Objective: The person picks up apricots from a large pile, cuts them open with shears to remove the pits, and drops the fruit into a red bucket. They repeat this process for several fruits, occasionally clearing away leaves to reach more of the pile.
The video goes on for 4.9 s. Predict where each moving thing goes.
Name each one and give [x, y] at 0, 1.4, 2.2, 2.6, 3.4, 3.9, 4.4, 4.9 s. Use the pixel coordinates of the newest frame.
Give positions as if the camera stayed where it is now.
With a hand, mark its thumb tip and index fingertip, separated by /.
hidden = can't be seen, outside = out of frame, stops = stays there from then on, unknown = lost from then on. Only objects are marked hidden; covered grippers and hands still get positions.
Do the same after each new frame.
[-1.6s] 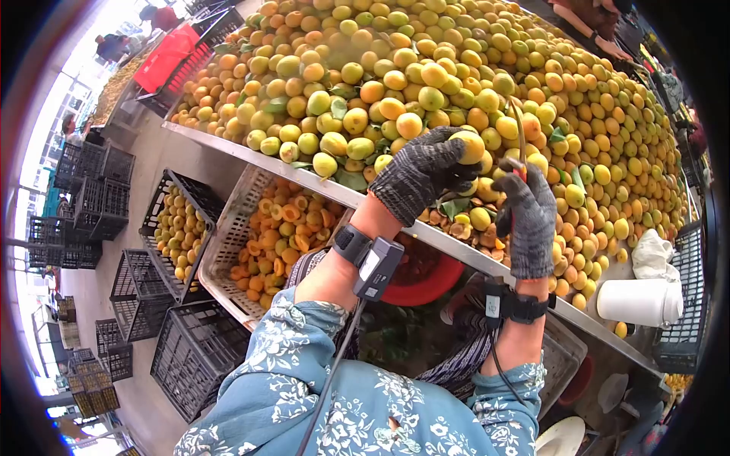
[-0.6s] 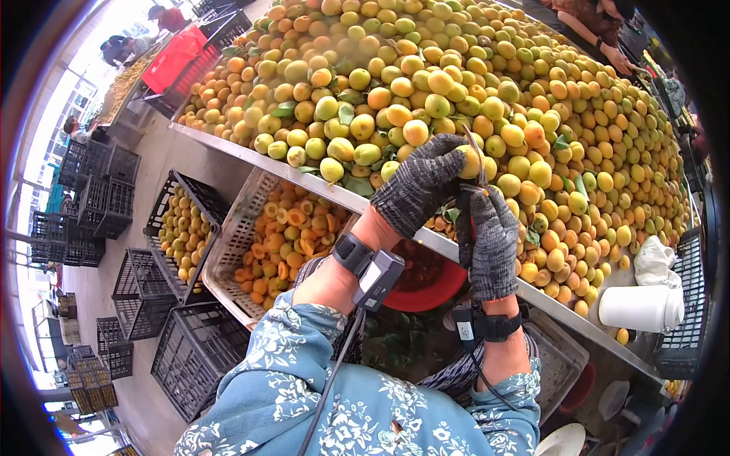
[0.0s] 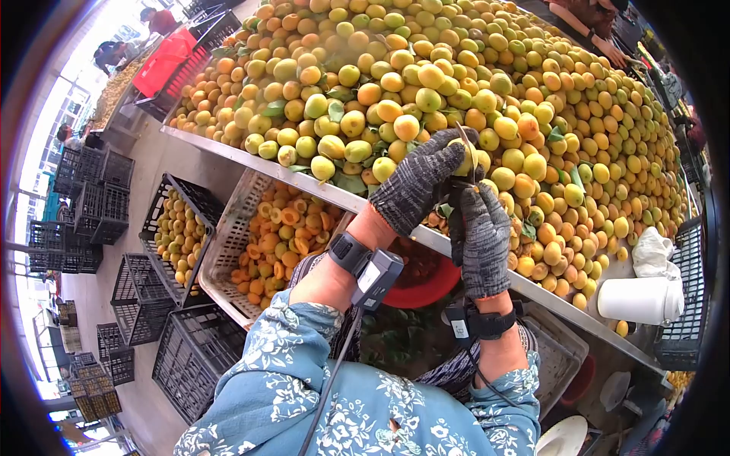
curved knife with red handle: [474, 177] [472, 179] [478, 185] [476, 185] [454, 183] [459, 186] [450, 184] [446, 183]
yellow-orange apricot: [461, 157] [462, 165] [471, 171] [469, 169] [453, 165] [457, 168] [448, 166] [447, 165]
left hand: [466, 163]/[474, 146] [452, 157]/[465, 150] [466, 162]/[475, 158] [454, 176]/[463, 151] [441, 149]/[453, 141] [449, 167]/[456, 150] [443, 182]/[442, 136] [449, 160]/[449, 138]
right hand: [466, 194]/[456, 190] [461, 202]/[455, 195] [463, 219]/[466, 197] [457, 221]/[463, 197] [449, 197]/[449, 183] [455, 201]/[445, 191] [448, 203]/[458, 184] [439, 201]/[455, 178]

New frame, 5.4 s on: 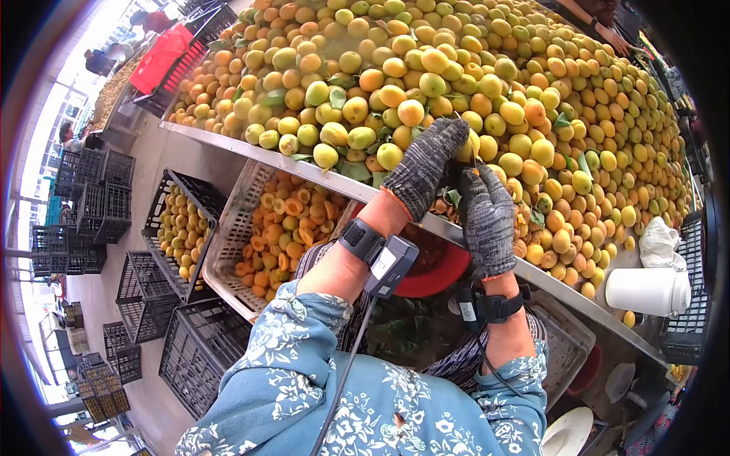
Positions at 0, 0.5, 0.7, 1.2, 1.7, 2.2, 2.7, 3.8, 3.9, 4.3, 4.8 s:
curved knife with red handle: [473, 160] [471, 168] [469, 165] [461, 164] [469, 166] [522, 147] [553, 164] [637, 196] [638, 196] [621, 190] [600, 172]
yellow-orange apricot: [467, 146] [462, 145] [461, 146] [457, 148] [470, 151] [479, 170] [506, 180] [525, 209] [524, 212] [516, 206] [507, 206]
left hand: [458, 132]/[470, 128] [451, 139]/[460, 124] [457, 161]/[459, 123] [458, 146]/[461, 125] [460, 135]/[473, 140] [476, 152]/[485, 158] [480, 155]/[497, 165] [530, 229]/[537, 205] [531, 243]/[538, 210] [524, 241]/[530, 211] [514, 233]/[522, 202]
right hand: [464, 184]/[463, 167] [463, 196]/[461, 179] [461, 181]/[463, 165] [453, 185]/[446, 175] [466, 198]/[464, 183] [492, 177]/[501, 153] [524, 194]/[513, 162] [618, 179]/[596, 167] [615, 179]/[597, 168] [589, 169]/[581, 161] [578, 160]/[568, 168]

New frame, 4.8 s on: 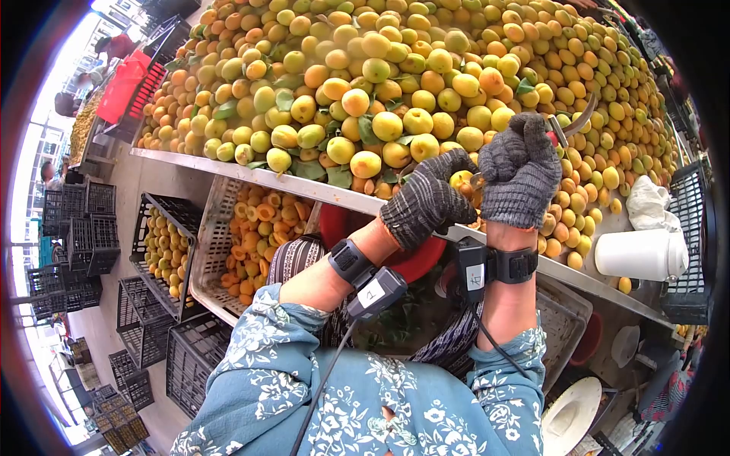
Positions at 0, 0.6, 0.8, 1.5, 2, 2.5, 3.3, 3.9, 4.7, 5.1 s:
curved knife with red handle: [561, 132] [544, 136] [554, 126] [471, 127] [456, 133] [499, 146] [486, 148] [486, 141] [424, 154] [429, 139]
yellow-orange apricot: [463, 184] [464, 179] [445, 160] hidden hidden [413, 160] hidden hidden hidden hidden
yellow-green apricot: [365, 164] [365, 164] [365, 164] [365, 164] [365, 164] [365, 164] [365, 164] [371, 147] [383, 114] [410, 120]
left hand: [474, 211]/[480, 177] [468, 196]/[468, 167] [457, 179]/[452, 147] [441, 166]/[440, 144] [441, 166]/[438, 142] [409, 185]/[405, 146] [296, 186]/[286, 157] [374, 164]/[368, 128] [376, 114]/[394, 91] [415, 131]/[411, 108]
right hand: [533, 122]/[523, 132] [524, 125]/[520, 140] [515, 123]/[509, 132] [443, 149]/[453, 133] [443, 157]/[450, 140] [456, 180]/[458, 180] [455, 164]/[453, 155] [455, 160]/[456, 148] [421, 166]/[413, 165] [421, 153]/[415, 145]

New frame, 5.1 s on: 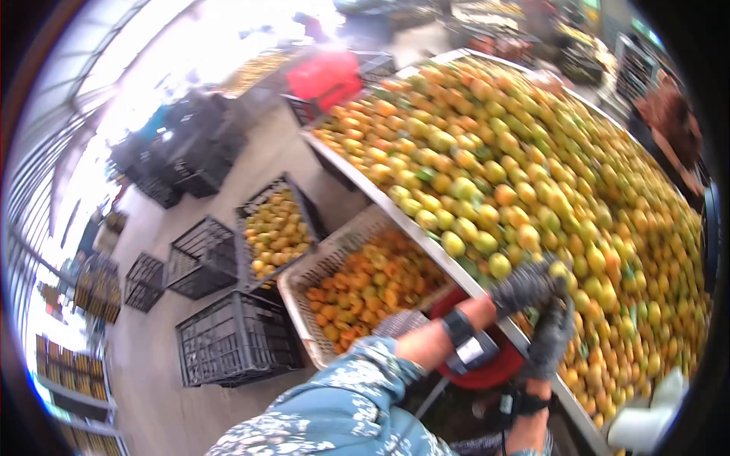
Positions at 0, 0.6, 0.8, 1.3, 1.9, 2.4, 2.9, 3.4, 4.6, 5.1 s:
curved knife with red handle: [565, 292] [564, 278] [569, 281] [563, 290] [576, 286] [576, 288] [565, 295] [558, 289] [590, 300] [608, 311]
yellow-green apricot: [559, 272] [559, 271] [563, 276] [559, 271] [570, 281] [571, 282] [566, 277] [563, 278] [572, 296] [576, 314]
left hand: [559, 282]/[563, 264] [564, 270]/[568, 269] [565, 271]/[572, 271] [566, 260]/[567, 260] [576, 278]/[579, 269] [574, 279]/[572, 280] [570, 270]/[569, 274] [562, 272]/[564, 269] [580, 293]/[579, 289] [569, 314]/[579, 297]
right hand: [556, 300]/[553, 292] [556, 300]/[552, 292] [556, 304]/[558, 294] [555, 307]/[552, 299] [565, 304]/[558, 299] [564, 304]/[560, 294] [557, 304]/[552, 299] [547, 306]/[558, 293] [567, 312]/[578, 292] [582, 315]/[586, 297]

